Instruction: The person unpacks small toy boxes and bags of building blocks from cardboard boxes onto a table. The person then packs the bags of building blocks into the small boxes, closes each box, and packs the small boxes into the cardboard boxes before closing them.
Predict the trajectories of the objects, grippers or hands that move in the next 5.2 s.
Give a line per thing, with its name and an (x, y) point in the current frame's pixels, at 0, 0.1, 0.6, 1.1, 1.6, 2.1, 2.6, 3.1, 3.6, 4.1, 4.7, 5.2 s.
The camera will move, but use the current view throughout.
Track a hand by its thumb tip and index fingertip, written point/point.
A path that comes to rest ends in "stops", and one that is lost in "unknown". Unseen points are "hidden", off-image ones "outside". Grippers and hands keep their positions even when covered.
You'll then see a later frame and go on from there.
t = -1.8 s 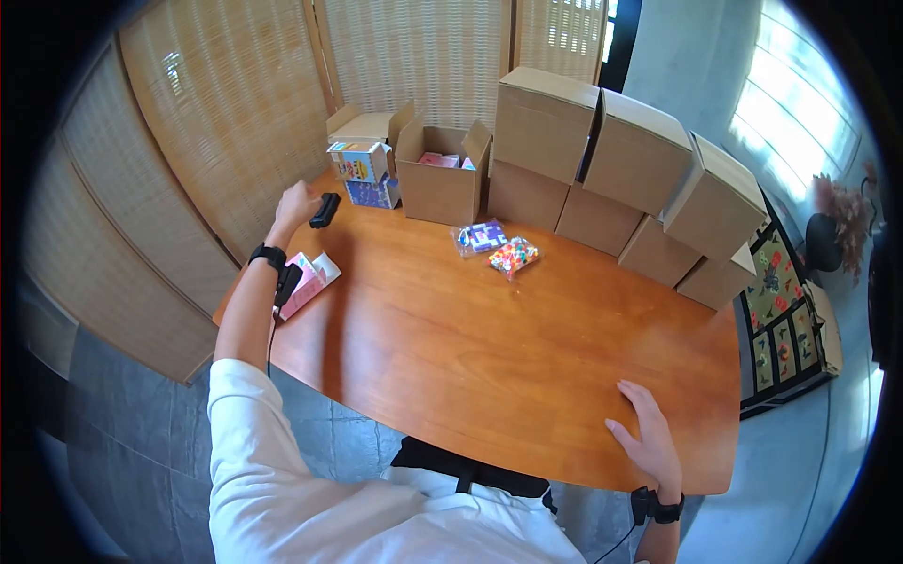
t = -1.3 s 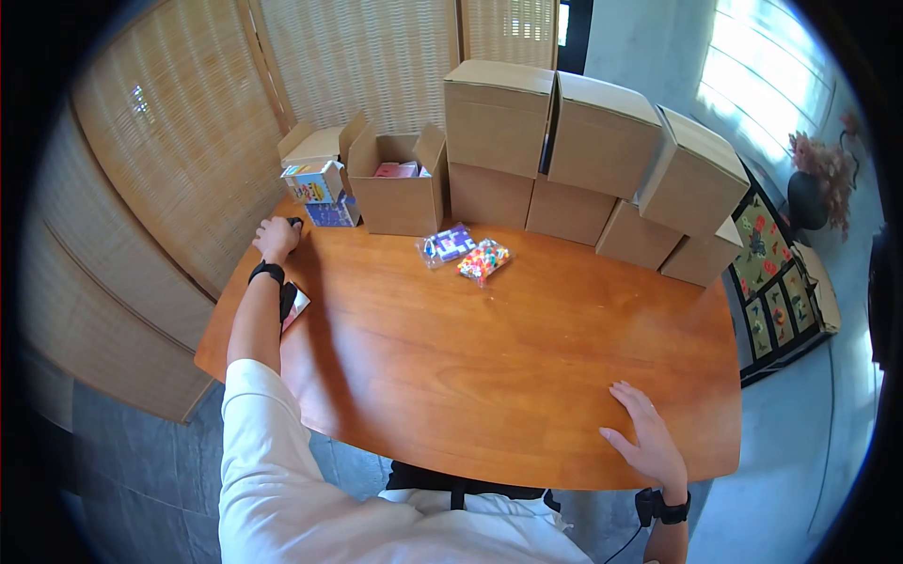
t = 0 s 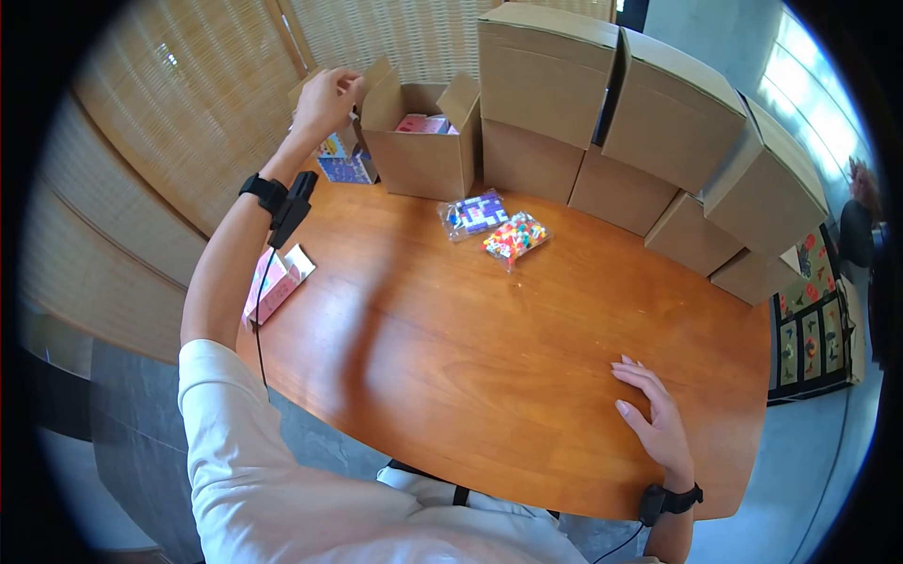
left hand: (360, 80)/(355, 78) (372, 89)/(368, 81) (446, 143)/(441, 96) (446, 155)/(436, 114) (448, 162)/(439, 117) (444, 167)/(441, 116) (440, 177)/(433, 126) (438, 190)/(416, 131) (412, 177)/(400, 127) (354, 133)/(353, 101) (325, 140)/(299, 118) (342, 125)/(293, 111)
right hand: (620, 408)/(617, 378) (619, 406)/(616, 378) (561, 319)/(556, 277) (408, 102)/(415, 76) (446, 85)/(459, 82) (406, 40)/(472, 30) (398, 86)/(412, 77) (403, 120)/(410, 114) (422, 125)/(425, 120) (414, 161)/(418, 138) (590, 414)/(566, 400) (607, 396)/(583, 389)

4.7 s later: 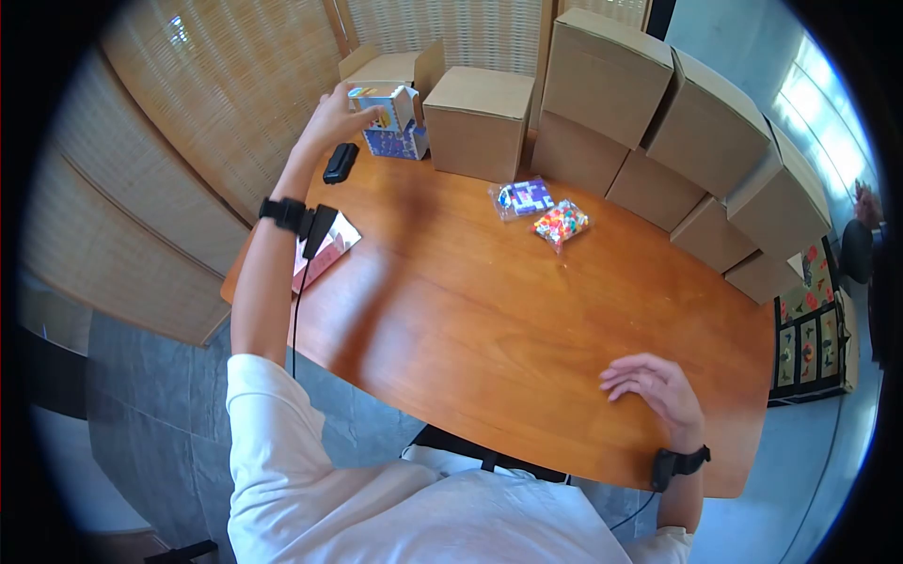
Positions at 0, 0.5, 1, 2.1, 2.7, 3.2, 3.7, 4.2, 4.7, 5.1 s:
brown and light blue toy box: (382, 107) (383, 108) (381, 106) (605, 298) (545, 266) (547, 264) (555, 275) (543, 264) (556, 295) (553, 294)
bag of multicoloured building blocks: (562, 223) (562, 223) (562, 223) (562, 223) (562, 223) (555, 219) (589, 217) (575, 282) (611, 261) (608, 272)
left hand: (384, 111)/(354, 87) (402, 98)/(343, 81) (401, 105)/(341, 83) (592, 312)/(584, 259) (521, 237)/(523, 240) (516, 261)/(541, 250) (542, 273)/(550, 245) (543, 302)/(553, 258) (551, 309)/(552, 265) (553, 295)/(551, 260)

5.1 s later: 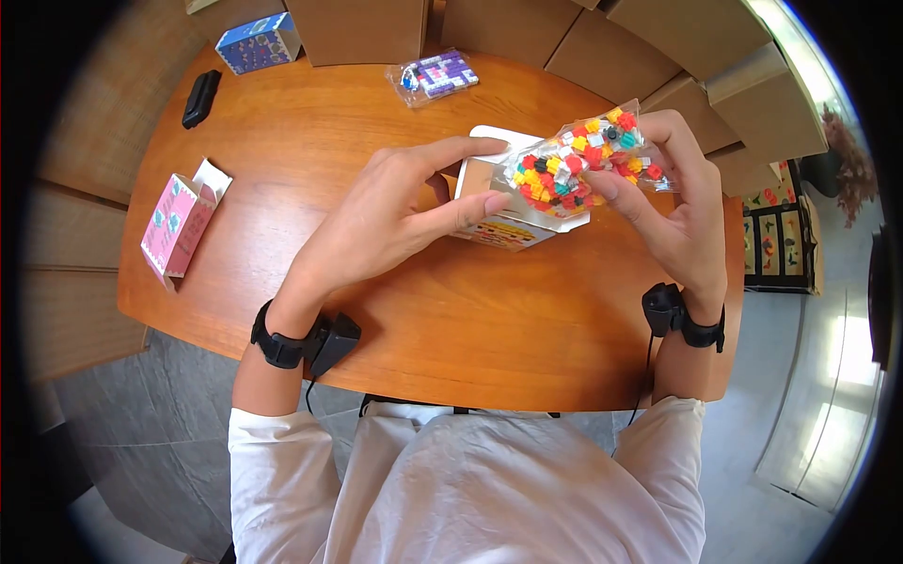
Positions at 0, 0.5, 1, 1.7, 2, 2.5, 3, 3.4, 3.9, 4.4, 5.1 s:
brown and light blue toy box: (508, 207) (522, 210) (529, 230) (535, 234) (534, 235) (535, 235) (559, 229) (571, 206) (567, 202) (569, 204) (604, 178)
blue toy box: (258, 44) (258, 44) (258, 44) (258, 44) (258, 44) (258, 44) (258, 44) (258, 44) (258, 44) (270, 43) (275, 158)
bag of multicoloured building blocks: (581, 164) (532, 200) (535, 233) hidden hidden hidden hidden hidden hidden hidden hidden
left hand: (508, 209)/(492, 152) (512, 214)/(508, 152) (525, 209)/(523, 142) (508, 260)/(533, 194) (503, 249)/(525, 209) (507, 264)/(536, 225) (532, 267)/(570, 178) (259, 86)/(328, 5) (191, 76)/(187, 70) (247, 49)/(268, 7) (249, 209)/(170, 114)
right hand: (588, 181)/(608, 140) (560, 212)/(575, 165) (587, 210)/(606, 149) (576, 248)/(565, 221) (564, 259)/(555, 226) (550, 269)/(546, 237) (608, 240)/(607, 205) (607, 226)/(603, 196) (603, 226)/(602, 188) (594, 226)/(601, 183) (645, 225)/(682, 200)

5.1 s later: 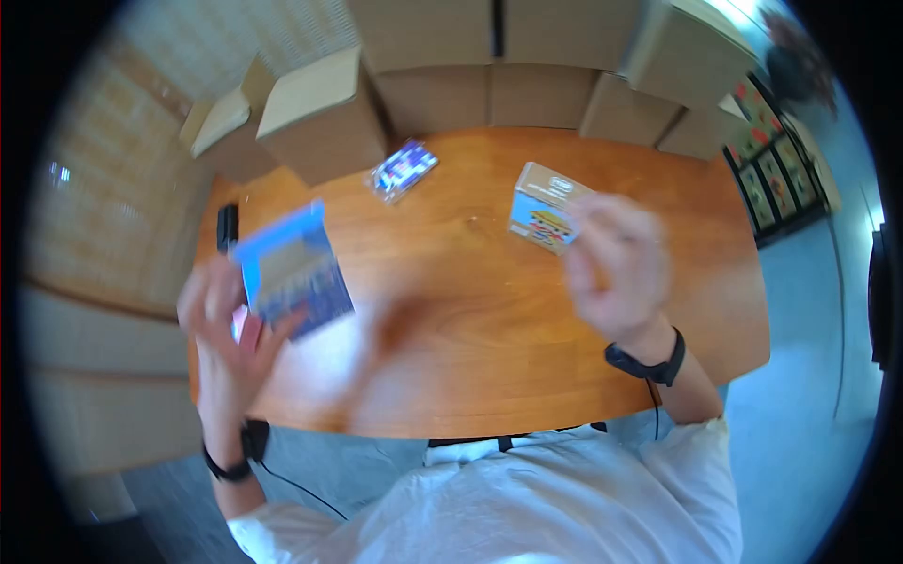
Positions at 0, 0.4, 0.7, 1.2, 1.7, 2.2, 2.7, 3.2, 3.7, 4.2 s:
blue toy box: (293, 275) (341, 367) (315, 366) (368, 262) (524, 297) (533, 302) (548, 307) (550, 308) (542, 299) (538, 303)
bag of purple building blocks: (402, 171) (394, 176) (388, 180) (543, 252) (557, 316) (556, 323) (549, 359) (551, 369) (555, 333) (530, 312)
left hand: (284, 312)/(215, 264) (337, 401)/(324, 372) (311, 400)/(291, 377) (365, 296)/(292, 253) (512, 332)/(488, 283) (505, 334)/(491, 288) (504, 342)/(493, 299) (509, 343)/(500, 308) (502, 332)/(491, 294) (510, 345)/(493, 286)
right hand: (561, 240)/(567, 209) (377, 173)/(414, 146) (398, 166)/(425, 144) (545, 267)/(562, 211) (572, 316)/(588, 285) (548, 337)/(562, 288) (561, 360)/(577, 331) (549, 365)/(570, 342) (544, 371)/(575, 298) (561, 293)/(558, 276)

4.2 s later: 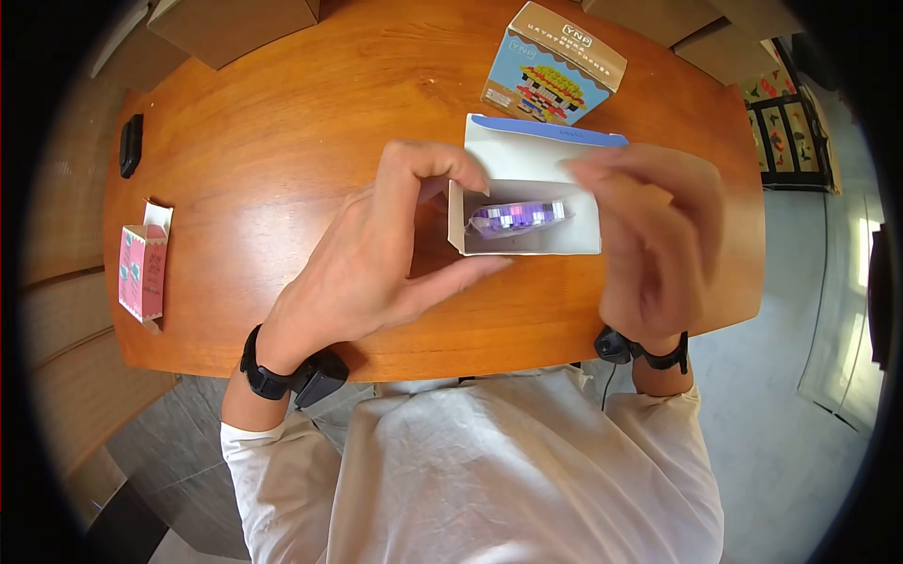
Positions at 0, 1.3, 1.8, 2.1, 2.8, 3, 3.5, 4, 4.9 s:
brown and light blue toy box: (553, 69) (553, 69) (553, 69) (553, 69) (553, 69) (555, 72) (636, 78) (579, 127) (574, 188)
blue toy box: (529, 204) (535, 227) (533, 227) (534, 229) (492, 139) (500, 146) (484, 145) (441, 148) (447, 188)
left hand: (484, 266)/(463, 173) (476, 221)/(506, 183) (492, 268)/(524, 226) (493, 277)/(523, 240) (454, 180)/(476, 120) (462, 182)/(482, 126) (448, 166)/(449, 93) (373, 134)/(356, 64) (425, 139)/(401, 80)
right hand: (591, 201)/(592, 169) (547, 271)/(548, 222) (548, 265)/(546, 219) (537, 265)/(535, 217) (573, 150)/(630, 55) (584, 116)/(629, 49) (665, 122)/(666, 76) (628, 144)/(609, 98) (567, 196)/(570, 127)

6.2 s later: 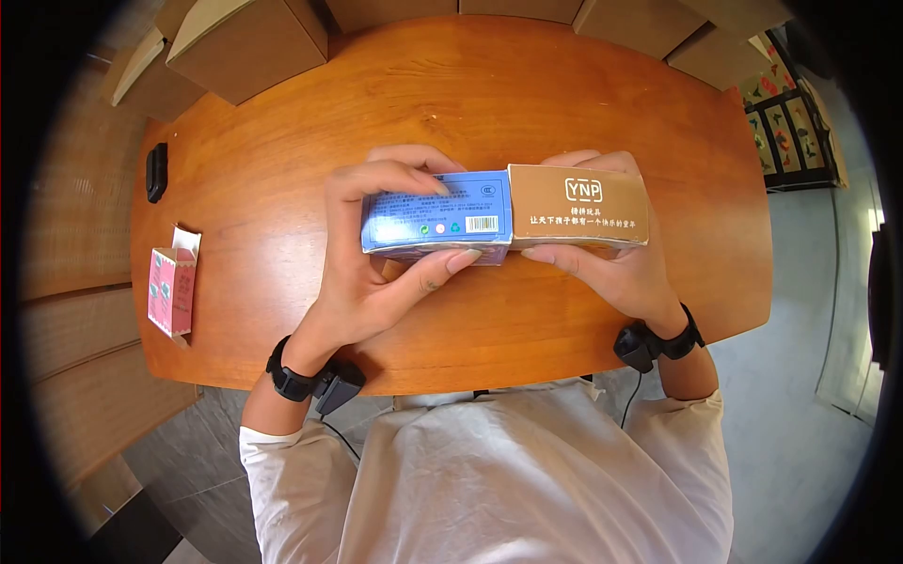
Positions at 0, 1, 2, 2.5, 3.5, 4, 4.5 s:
brown and light blue toy box: (578, 207) (576, 235) (514, 244) (506, 232) (412, 187) (376, 145) (369, 138)
blue toy box: (436, 216) (369, 252) (421, 250) (434, 257) (328, 202) (305, 177) (302, 167)
left hand: (470, 262)/(426, 175) (345, 140)/(392, 191) (377, 152)/(411, 155) (420, 170)/(416, 141) (299, 161)/(382, 131) (269, 150)/(311, 119) (265, 149)/(307, 119)
right hand: (533, 253)/(559, 181) (609, 188)/(572, 179) (531, 204)/(525, 151) (436, 302)/(508, 136) (520, 185)/(493, 158) unknown

